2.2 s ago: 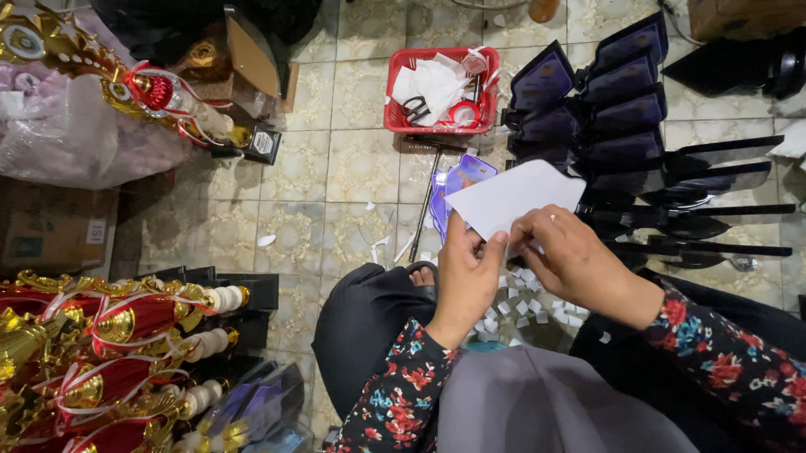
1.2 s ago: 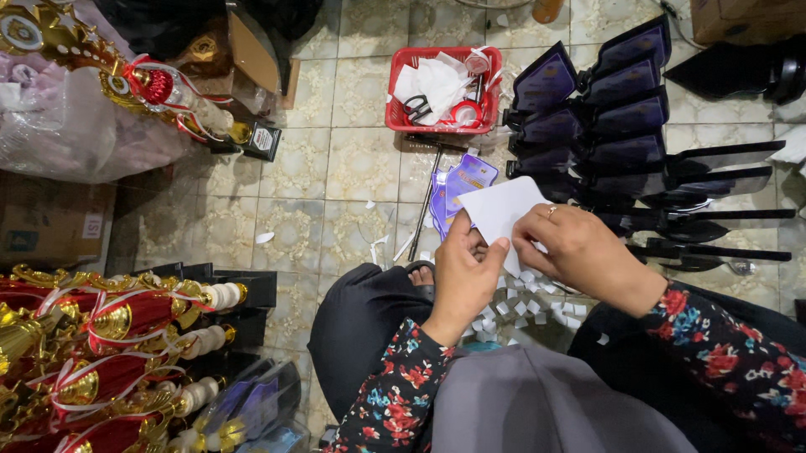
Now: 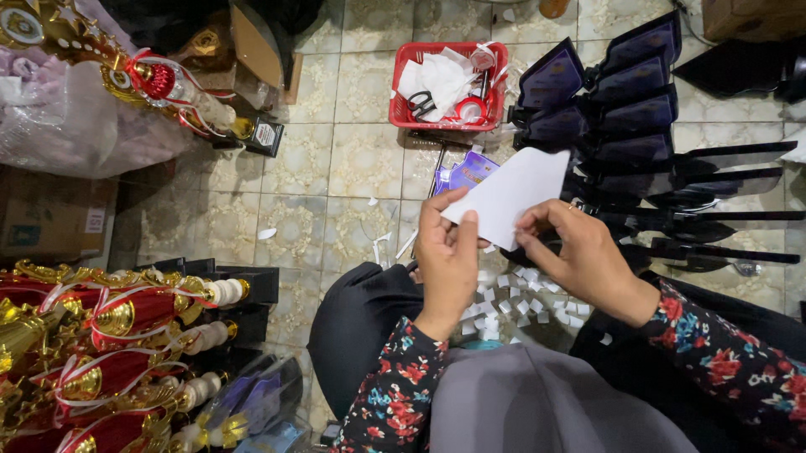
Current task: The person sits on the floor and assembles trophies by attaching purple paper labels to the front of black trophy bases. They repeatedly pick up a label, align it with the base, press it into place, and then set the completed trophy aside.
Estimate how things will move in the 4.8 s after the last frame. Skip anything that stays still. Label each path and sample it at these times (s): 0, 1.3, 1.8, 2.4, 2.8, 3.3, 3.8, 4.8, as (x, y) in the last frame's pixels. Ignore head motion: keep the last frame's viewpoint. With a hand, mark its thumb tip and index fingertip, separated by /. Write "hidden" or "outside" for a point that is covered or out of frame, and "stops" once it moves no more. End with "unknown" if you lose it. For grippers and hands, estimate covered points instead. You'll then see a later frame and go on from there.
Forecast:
purple label with white back: (510, 195) (538, 148) (524, 141) (567, 168) (534, 154) (568, 168) (536, 161) (493, 174)
left hand: (470, 220)/(459, 193) (501, 227)/(505, 218) (498, 220)/(502, 214) (506, 227)/(514, 219) (502, 225)/(508, 215) (505, 227)/(513, 218) (500, 229)/(508, 222) (451, 202)/(438, 185)
right hand: (518, 241)/(522, 228) (514, 216)/(520, 202) (513, 209)/(518, 206) (522, 221)/(533, 219) (516, 214)/(525, 213) (518, 225)/(525, 217) (517, 228)/(520, 215) (506, 267)/(513, 265)

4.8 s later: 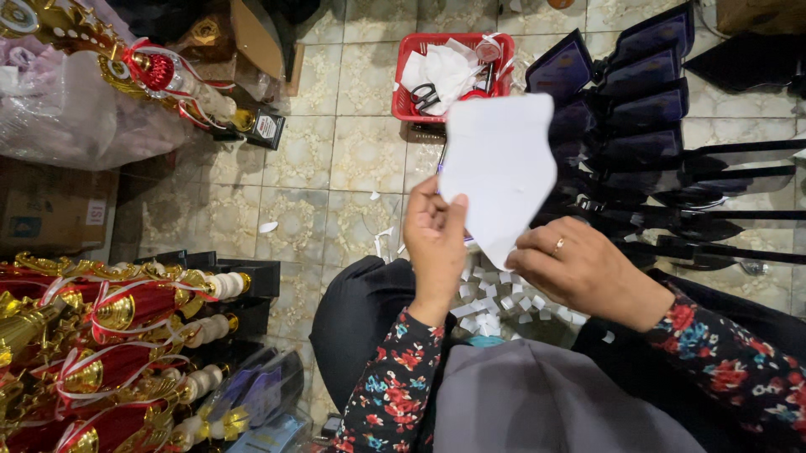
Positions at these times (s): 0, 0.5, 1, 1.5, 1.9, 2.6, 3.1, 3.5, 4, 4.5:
purple label with white back: (499, 170) (481, 160) (476, 156) (540, 172) (535, 170) (544, 171) (534, 173) (547, 179) (499, 178) (551, 174)
left hand: (455, 198)/(441, 180) (451, 192)/(437, 178) (451, 194)/(440, 183) (501, 215)/(513, 216) (504, 218)/(515, 218) (513, 220)/(522, 221) (503, 214)/(513, 211) (514, 220)/(523, 215) (473, 193)/(466, 188) (500, 204)/(505, 189)
right hand: (511, 266)/(517, 264) (522, 239)/(514, 242) (527, 238)/(538, 222) (512, 220)/(527, 204) (515, 223)/(523, 204) (522, 208)/(534, 212) (522, 209)/(530, 203) (524, 221)/(531, 216) (512, 267)/(536, 266) (545, 214)/(552, 228)

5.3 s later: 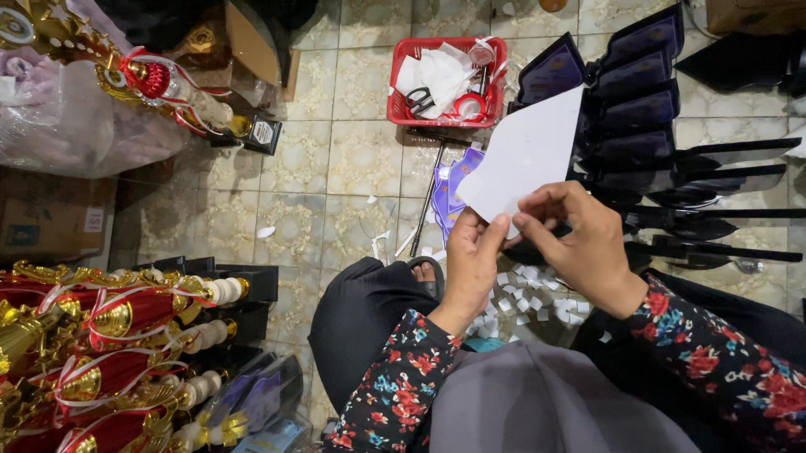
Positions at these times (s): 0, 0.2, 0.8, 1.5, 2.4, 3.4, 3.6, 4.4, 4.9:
purple label with white back: (525, 160) (523, 161) (510, 150) (523, 167) (520, 169) (544, 137) (530, 135) (507, 140) (541, 137)
left hand: (503, 213)/(502, 202) (507, 214)/(504, 206) (500, 211)/(493, 198) (465, 197)/(470, 195) (453, 197)/(447, 190) (501, 221)/(499, 220) (503, 219)/(499, 218) (498, 216)/(496, 216) (510, 223)/(508, 221)
right hand: (516, 217)/(530, 203) (519, 217)/(528, 202) (520, 206)/(525, 201) (506, 251)/(521, 246) (508, 264)/(514, 250) (518, 222)/(521, 215) (521, 218)/(534, 206) (518, 207)/(522, 204) (522, 214)/(535, 215)

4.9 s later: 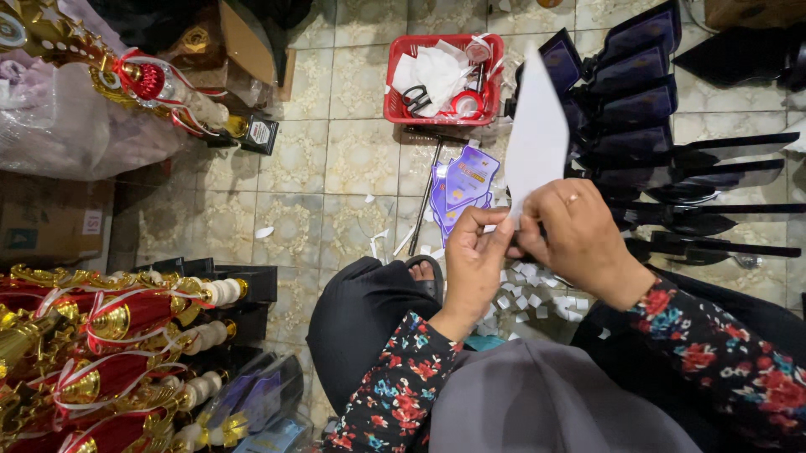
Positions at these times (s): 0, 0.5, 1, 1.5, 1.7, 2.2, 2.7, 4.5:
purple label with white back: (536, 136) (539, 143) (508, 171) (461, 159) (468, 161) (501, 177) (505, 183) (419, 285)
black trophy base: (738, 58) (738, 58) (738, 58) (738, 58) (738, 58) (738, 58) (738, 58) (718, 91)
left hand: (506, 222)/(504, 220) (499, 218)/(499, 213) (481, 209)/(483, 199) (439, 199)/(434, 204) (448, 200)/(442, 199) (473, 208)/(461, 196) (472, 209)/(449, 183) (409, 304)/(387, 294)
right hand: (518, 213)/(531, 214) (514, 212)/(521, 204) (564, 185)/(563, 182) (563, 181)/(560, 156) (531, 206)/(545, 175) (585, 197)/(562, 192) (626, 184)/(634, 165) (736, 101)/(749, 80)

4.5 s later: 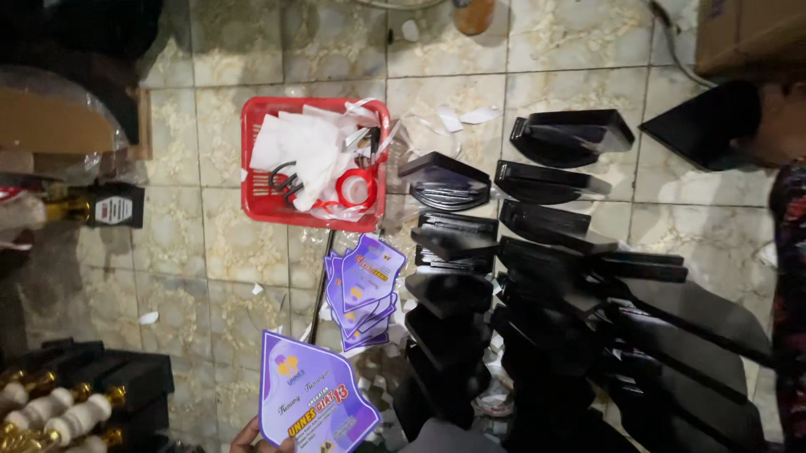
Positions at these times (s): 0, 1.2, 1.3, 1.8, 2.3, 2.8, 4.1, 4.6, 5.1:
purple label with white back: (315, 400) (362, 420) (351, 440) outside outside outside outside outside outside
black trophy base: (712, 126) (784, 394) outside outside outside outside outside outside outside
left hand: (293, 439)/(275, 415) (312, 448)/(303, 406) outside/(295, 427) outside outside outside outside outside outside

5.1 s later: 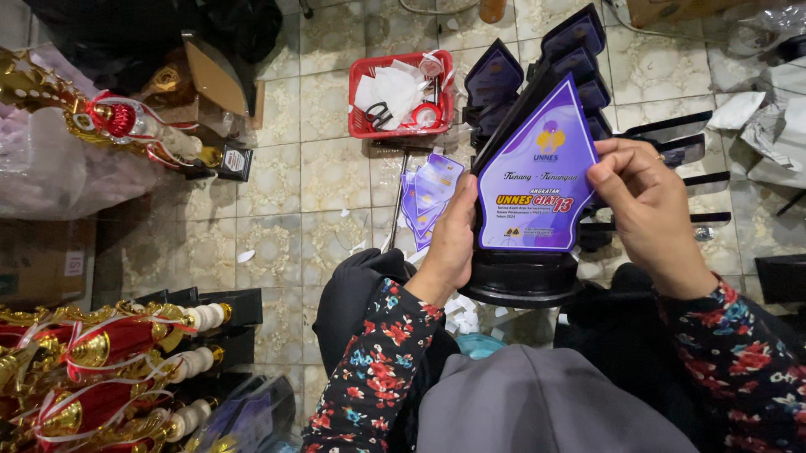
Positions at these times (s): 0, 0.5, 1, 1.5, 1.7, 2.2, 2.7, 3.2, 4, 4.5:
purple label with white back: (538, 174) (537, 179) (535, 176) (532, 178) (533, 179) (532, 186) (589, 255) (587, 332) (721, 45) (639, 102)
black trophy base: (529, 205) (528, 203) (526, 200) (525, 203) (525, 205) (524, 210) (572, 265) (581, 327) (704, 39) (632, 106)
left hand: (473, 182)/(492, 181) (485, 182)/(500, 160) (473, 181)/(492, 166) (469, 185)/(468, 171) (468, 184)/(472, 168) (472, 187)/(485, 169) (553, 275)/(552, 239) (523, 344)/(525, 323) (512, 276)/(512, 238) (500, 284)/(499, 250)
right hand: (594, 169)/(594, 180) (593, 169)/(595, 179) (588, 171)/(591, 182) (586, 172)/(591, 184) (586, 174)/(591, 186) (584, 181)/(614, 186) (649, 187)/(627, 188) (634, 342)/(606, 291) (744, 50)/(749, 18) (671, 95)/(659, 89)

